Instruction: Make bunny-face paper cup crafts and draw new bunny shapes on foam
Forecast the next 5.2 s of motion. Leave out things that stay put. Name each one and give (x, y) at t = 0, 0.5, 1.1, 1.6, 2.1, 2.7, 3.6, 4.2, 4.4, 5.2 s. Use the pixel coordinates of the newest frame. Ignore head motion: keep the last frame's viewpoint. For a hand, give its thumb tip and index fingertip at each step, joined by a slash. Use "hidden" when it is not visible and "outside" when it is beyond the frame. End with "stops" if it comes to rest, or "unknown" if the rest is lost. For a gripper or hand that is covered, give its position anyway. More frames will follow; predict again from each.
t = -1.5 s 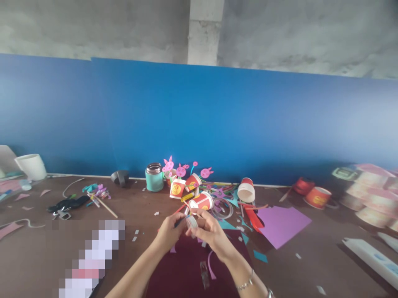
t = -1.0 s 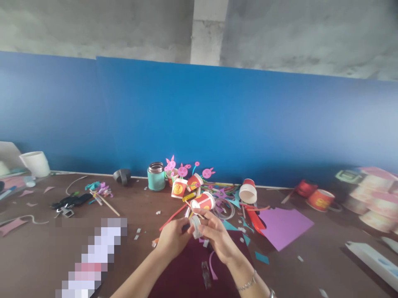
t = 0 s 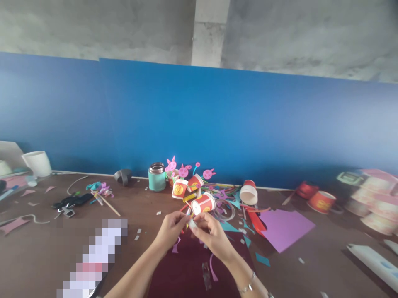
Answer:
small white tape roll: (192, 224) (189, 226) (188, 228) (188, 222) (185, 225) (184, 232) (182, 241) (195, 250) stops
orange and blue paper strips: (183, 218) (181, 219) (180, 216) (179, 216) (176, 214) (175, 219) (177, 237) (185, 243) (188, 235) (188, 249)
black-handled scissors: hidden hidden (222, 233) (216, 219) (212, 220) (203, 229) (209, 210) stops
left hand: (190, 215)/(187, 225) (188, 218)/(185, 226) (185, 216)/(185, 220) (185, 214)/(185, 219) (183, 217)/(183, 216) (183, 223)/(184, 223) (191, 216)/(186, 221) (199, 226)/(197, 231) (201, 225)/(198, 229) (201, 227)/(197, 233)
right hand: (191, 227)/(194, 224) (221, 222)/(219, 226) (229, 218)/(229, 223) (215, 222)/(214, 225) (216, 216)/(209, 218) (213, 239)/(199, 228) (200, 222)/(203, 209) (200, 222)/(203, 210) (199, 218)/(202, 210) (200, 218)/(205, 211)

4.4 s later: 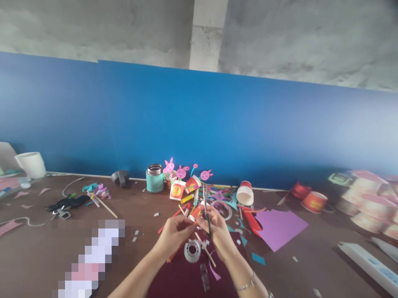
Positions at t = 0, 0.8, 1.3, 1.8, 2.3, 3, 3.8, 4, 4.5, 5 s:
orange and blue paper strips: (185, 236) (186, 250) (189, 250) (188, 235) (185, 233) (192, 234) (199, 241) (199, 243) (189, 227) (195, 234)
black-handled scissors: (206, 215) (207, 212) (206, 214) (214, 212) (223, 218) (224, 221) (225, 227) stops
left hand: (199, 226)/(196, 230) (198, 228)/(194, 233) (201, 237)/(195, 238) (194, 222)/(185, 226) (190, 217)/(187, 218) (197, 227)/(194, 220) (193, 222)/(194, 228) (195, 224)/(196, 231) (187, 214)/(187, 219) (197, 224)/(197, 232)
right hand: (196, 219)/(200, 211) (197, 219)/(202, 211) (195, 221)/(202, 213) (205, 211)/(211, 207) (226, 224)/(228, 214) (205, 211)/(202, 216) (196, 219)/(188, 226) (195, 220)/(188, 227) (200, 226)/(200, 221) (199, 215)/(199, 219)

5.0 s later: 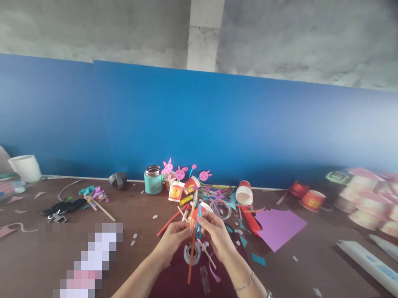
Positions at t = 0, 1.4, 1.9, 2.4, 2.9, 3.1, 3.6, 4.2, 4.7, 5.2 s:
orange and blue paper strips: (195, 236) (190, 242) (190, 245) (190, 247) (191, 248) (190, 248) (192, 249) (236, 202) (224, 201) (195, 205)
red paper cup with yellow emblem: (203, 214) (203, 214) (203, 214) (203, 214) (203, 214) (203, 214) (203, 214) (204, 216) (191, 209) (186, 208)
left hand: (196, 225)/(197, 234) (189, 225)/(192, 213) (191, 220)/(193, 217) (191, 220)/(194, 222) (189, 223)/(190, 228) (188, 223)/(190, 231) (187, 225)/(191, 231) (204, 228)/(196, 204) (190, 219)/(182, 202) (187, 219)/(182, 203)
right hand: (198, 216)/(198, 221) (187, 232)/(188, 232) (184, 236)/(190, 243) (188, 240)/(194, 246) (188, 236)/(194, 242) (187, 237)/(193, 242) (187, 241)/(193, 246) (241, 200)/(241, 207) (229, 201)/(227, 201) (200, 206)/(196, 205)

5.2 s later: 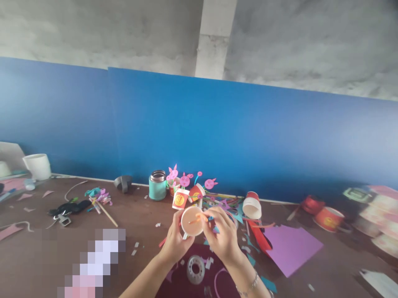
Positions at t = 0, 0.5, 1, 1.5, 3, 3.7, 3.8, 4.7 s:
orange and blue paper strips: (201, 218) (201, 218) (204, 213) (207, 218) (206, 232) (205, 232) (204, 229) (198, 211)
red paper cup with yellow emblem: (193, 222) (194, 224) (194, 225) (196, 228) (199, 235) (199, 237) (199, 237) (194, 219)
left hand: (191, 231)/(187, 212) (194, 237)/(193, 214) (204, 239)/(196, 215) (203, 240)/(200, 214) (201, 250)/(204, 222) (202, 250)/(204, 221) (203, 251)/(205, 223) (193, 229)/(187, 211)
right hand: (206, 219)/(202, 218) (206, 219)/(201, 217) (201, 215)/(200, 220) (204, 222)/(198, 219) (210, 235)/(202, 236) (209, 231)/(202, 242) (206, 229)/(200, 240) (199, 241)/(205, 252)

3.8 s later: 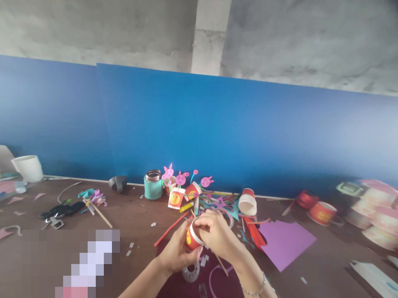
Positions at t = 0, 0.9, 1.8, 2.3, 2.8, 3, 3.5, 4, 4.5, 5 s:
orange and blue paper strips: (199, 228) (193, 210) (198, 231) (193, 212) (185, 213) (188, 216) (200, 230) (207, 252) (209, 258) (207, 257)
red paper cup with yellow emblem: (194, 235) (189, 217) (191, 226) (190, 222) (182, 214) (184, 218) (187, 220) (192, 229) stops
left hand: (198, 249)/(200, 221) (188, 227)/(182, 210) (194, 235)/(183, 214) (191, 232)/(183, 213) (186, 225)/(175, 210) (187, 227)/(178, 209) (191, 231)/(184, 212) (192, 240)/(190, 216) (193, 246)/(193, 218) (196, 245)/(194, 219)
right hand: (200, 228)/(194, 238) (193, 240)/(199, 250) (199, 210)/(197, 201) (198, 212)/(199, 218) (195, 227)/(206, 248) (200, 240)/(206, 252) (201, 215)/(198, 207) (195, 223)/(192, 228) (198, 225)/(195, 231) (205, 224)/(198, 227)

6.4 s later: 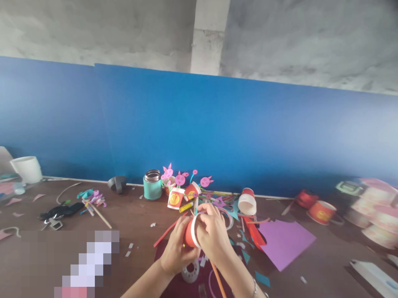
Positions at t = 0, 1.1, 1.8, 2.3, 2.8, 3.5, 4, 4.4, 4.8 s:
orange and blue paper strips: (215, 271) (211, 264) (206, 252) (203, 239) (191, 205) (182, 214) (187, 215) (179, 218) (175, 229)
red paper cup with yellow emblem: (193, 232) (194, 233) (203, 242) (200, 235) (189, 216) (192, 224) (198, 230) (195, 228) (194, 226)
left hand: (198, 246)/(194, 218) (199, 247)/(195, 220) (204, 262)/(199, 230) (200, 251)/(194, 222) (193, 229)/(186, 208) (196, 236)/(193, 211) (202, 247)/(201, 218) (201, 241)/(196, 215) (199, 238)/(191, 215)
right hand: (202, 222)/(195, 231) (202, 224)/(194, 229) (200, 211)/(198, 218) (217, 199)/(212, 199) (202, 203)/(200, 206) (201, 214)/(199, 214) (203, 225)/(202, 226) (203, 219)/(195, 217) (202, 223)/(196, 230)

